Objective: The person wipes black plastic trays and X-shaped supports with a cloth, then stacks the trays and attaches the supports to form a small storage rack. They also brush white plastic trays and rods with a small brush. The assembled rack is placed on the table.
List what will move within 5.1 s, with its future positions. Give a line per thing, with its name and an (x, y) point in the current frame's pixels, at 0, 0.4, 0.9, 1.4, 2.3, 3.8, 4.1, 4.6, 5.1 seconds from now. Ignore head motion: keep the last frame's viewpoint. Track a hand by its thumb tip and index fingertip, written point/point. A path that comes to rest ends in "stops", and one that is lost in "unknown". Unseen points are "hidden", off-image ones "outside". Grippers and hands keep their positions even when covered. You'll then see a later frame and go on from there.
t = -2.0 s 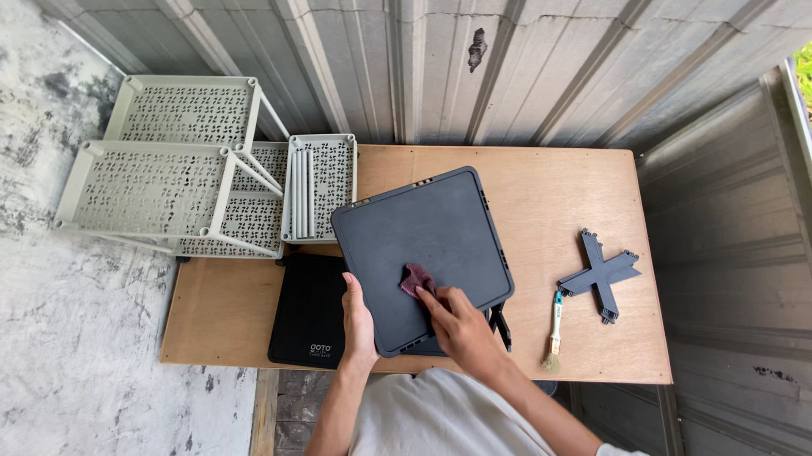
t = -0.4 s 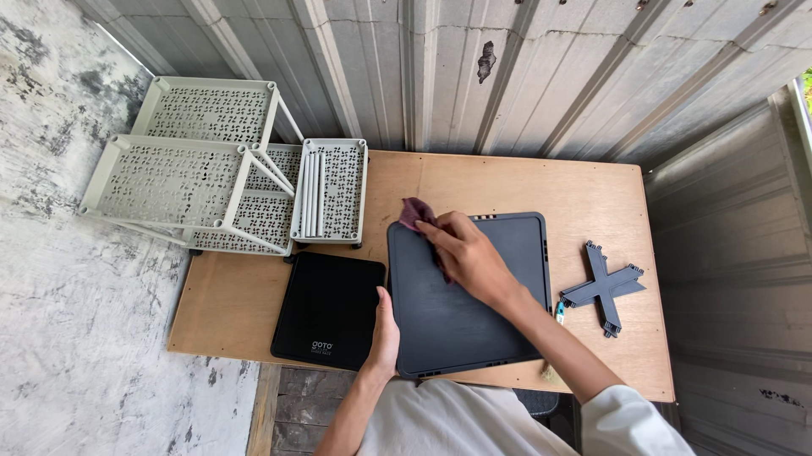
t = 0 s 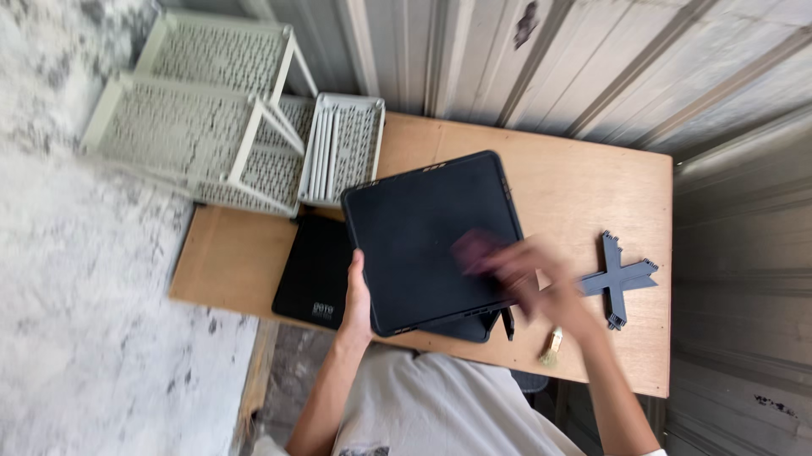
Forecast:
black square plastic tray: (431, 243) (505, 270) (484, 273) (502, 265) (471, 262) (452, 252) (461, 285) (472, 279) (469, 276)
purple cloth: (480, 253) hidden hidden hidden (571, 253) stops
left hand: (354, 253)/(386, 248) (436, 273)/(438, 289) (406, 252)/(430, 255) (364, 263)/(370, 253) (419, 296)/(401, 268) (389, 237)/(398, 239) (405, 266)/(407, 260) (420, 261)/(416, 249) (418, 257)/(411, 243)
right hand: (513, 281)/(506, 272) (579, 238)/(587, 225) (555, 272)/(547, 261) (570, 267)/(557, 267) (535, 258)/(527, 266) (557, 186)/(535, 179) (524, 289)/(527, 270) (532, 285)/(541, 267) (529, 284)/(538, 268)

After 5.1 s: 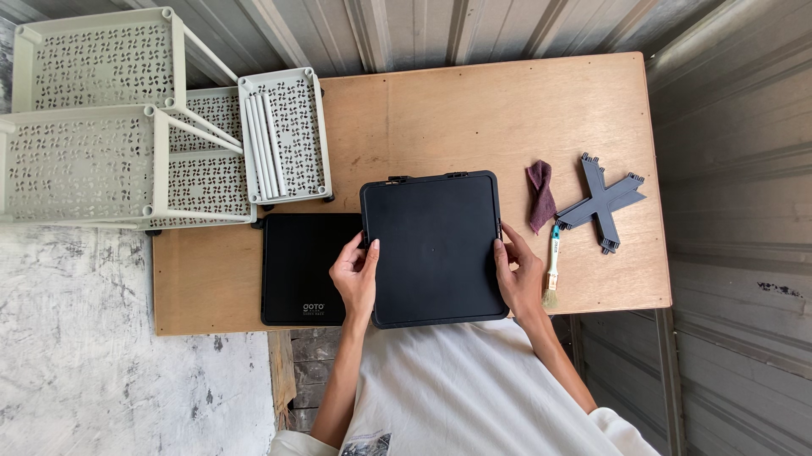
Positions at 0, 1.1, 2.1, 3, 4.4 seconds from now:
left hand: (376, 244)/(367, 230) (377, 239)/(368, 225) (373, 235)/(372, 228) (423, 193)/(415, 159) (399, 230)/(389, 211)
right hand: (497, 243)/(503, 222) (502, 231)/(503, 221) (498, 227)/(500, 217) (427, 197)/(439, 154) (508, 249)/(491, 243)

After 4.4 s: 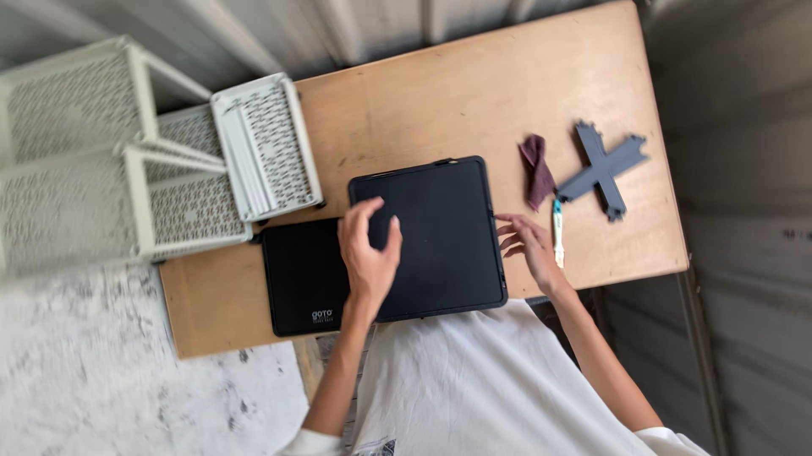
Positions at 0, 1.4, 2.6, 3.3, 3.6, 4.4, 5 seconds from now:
black square plastic tray: (429, 239) (424, 217) (446, 221) (448, 221) (429, 227) (430, 244) (431, 240)
left hand: (393, 221)/(379, 204) (477, 302)/(475, 237) (499, 237)/(482, 178) (507, 243)/(493, 177) (469, 217)/(460, 173) (453, 175)/(443, 160) (455, 176)/(448, 164)
right hand: (515, 223)/(498, 219) (484, 262)/(461, 268) (487, 203)/(468, 201) (480, 204)/(470, 210) (475, 206)/(466, 209) (474, 162)/(469, 166) (478, 163)/(473, 169)

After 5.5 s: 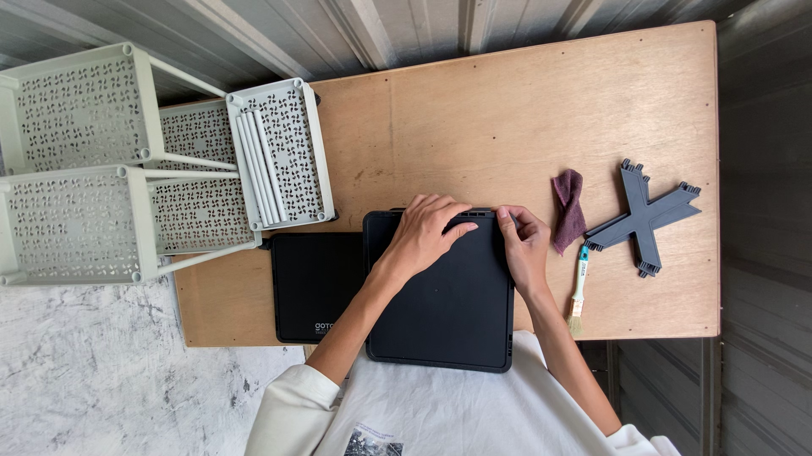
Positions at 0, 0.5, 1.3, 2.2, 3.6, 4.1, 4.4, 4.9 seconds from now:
black square plastic tray: (439, 289) (444, 287) (444, 289) (445, 290) (441, 284) (445, 284) (447, 282) (452, 279)
left hand: (473, 228)/(465, 207) (395, 208)/(401, 204) (403, 207)/(402, 195) (366, 267)/(374, 256) (385, 330)/(365, 313) (360, 332)/(361, 315) (367, 314)/(380, 318) (381, 309)/(391, 316)
right hand: (500, 209)/(493, 211) (471, 203)/(473, 207) (468, 203)/(473, 200) (480, 226)/(494, 210) (398, 366)/(370, 352) (396, 373)/(379, 351) (522, 302)/(522, 280) (528, 309)/(515, 284)

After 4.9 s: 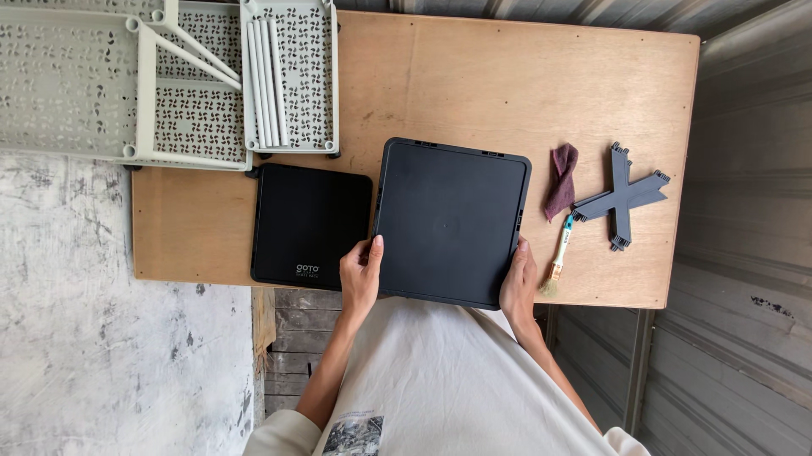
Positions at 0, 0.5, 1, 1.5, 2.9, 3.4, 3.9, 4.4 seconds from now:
black square plastic tray: (449, 224) (447, 224) (451, 229) (448, 232) (443, 219) (446, 217) (472, 175) (507, 138)
black base tray with upright X supports: hidden hidden hidden hidden hidden hidden (400, 193) (468, 210)
left hand: (379, 240)/(384, 256) (370, 214)/(376, 211) (388, 199)/(378, 187) (400, 176)/(387, 146) (295, 262)/(260, 257) (368, 258)/(370, 238) (366, 249)/(359, 229) (367, 247)/(364, 227)
right hand: (525, 246)/(508, 233) (552, 241)/(519, 228) (522, 220)/(519, 219) (509, 187)/(538, 163) (520, 214)/(535, 192) (513, 222)/(509, 220) (541, 176)/(538, 173) (572, 127)/(558, 142)

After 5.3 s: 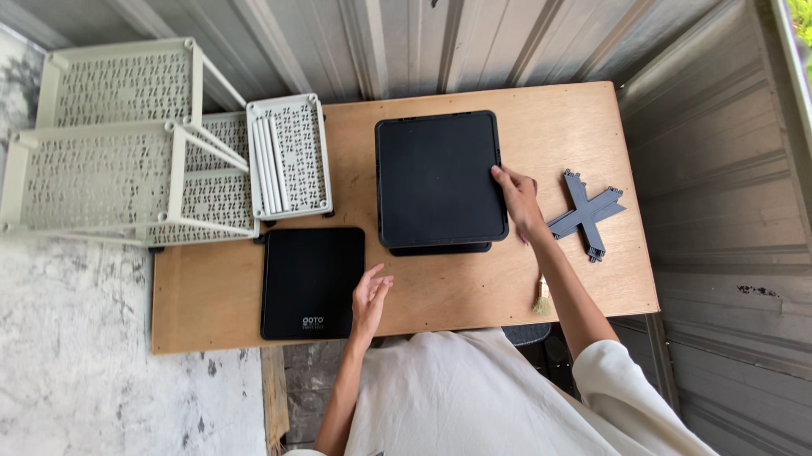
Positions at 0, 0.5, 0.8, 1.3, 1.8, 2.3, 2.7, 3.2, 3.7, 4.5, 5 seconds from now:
purple cloth: (503, 191) (503, 191) (503, 191) (503, 191) (534, 191) (518, 184) (411, 229) (407, 207) (376, 310) (374, 234) (363, 231)
black X-shaped support: (586, 215) (586, 215) (587, 211) (550, 205) (430, 252) (420, 257) (419, 255) (414, 255) (393, 244) (415, 254) (418, 261)
left hand: (388, 280)/(382, 265) (428, 284)/(429, 273) (449, 296)/(451, 288) (486, 275)/(484, 249) (417, 231)/(444, 221) (385, 239)/(432, 223) (393, 237)/(427, 226) (378, 237)/(411, 222) (349, 232)/(397, 210) (366, 239)/(411, 217) (363, 245)/(411, 221)
right hand: (497, 170)/(492, 169) (540, 184)/(552, 176) (581, 227)/(604, 215) (557, 235)/(572, 217) (525, 200)/(531, 190) (524, 189)/(521, 174) (430, 232)/(426, 219) (417, 235)/(415, 224) (398, 319)/(393, 308) (394, 245)/(381, 229) (383, 249)/(377, 232)

